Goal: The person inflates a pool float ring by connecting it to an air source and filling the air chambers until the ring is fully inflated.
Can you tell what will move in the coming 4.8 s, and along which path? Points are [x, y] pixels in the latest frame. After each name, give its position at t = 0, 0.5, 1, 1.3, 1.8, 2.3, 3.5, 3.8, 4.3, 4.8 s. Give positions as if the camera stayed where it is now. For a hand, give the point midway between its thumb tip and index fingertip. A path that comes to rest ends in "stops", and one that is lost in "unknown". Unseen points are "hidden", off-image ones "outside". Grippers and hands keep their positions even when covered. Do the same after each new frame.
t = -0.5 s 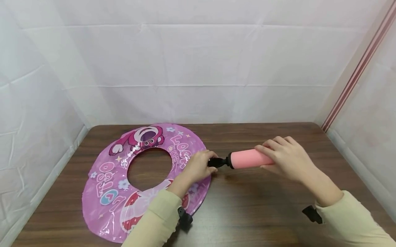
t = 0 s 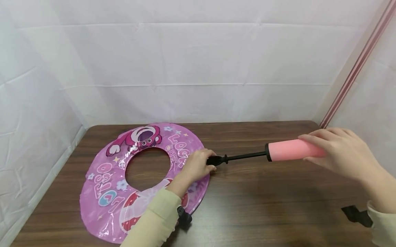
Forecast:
pink hand air pump with black nozzle: [282, 151] [245, 158] [246, 158] [269, 154] [250, 159] [242, 159] [239, 160] [252, 159] [277, 155] [237, 156]
right hand: [292, 149] [254, 155] [256, 155] [280, 152] [260, 156] [251, 155] [247, 157] [261, 156] [284, 153] [245, 152]

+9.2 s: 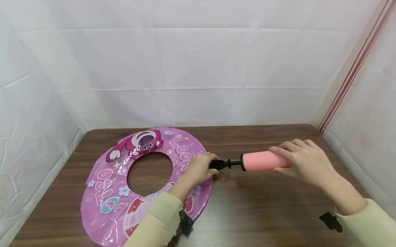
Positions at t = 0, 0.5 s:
pink hand air pump with black nozzle: [256, 161] [273, 158]
right hand: [265, 158] [283, 155]

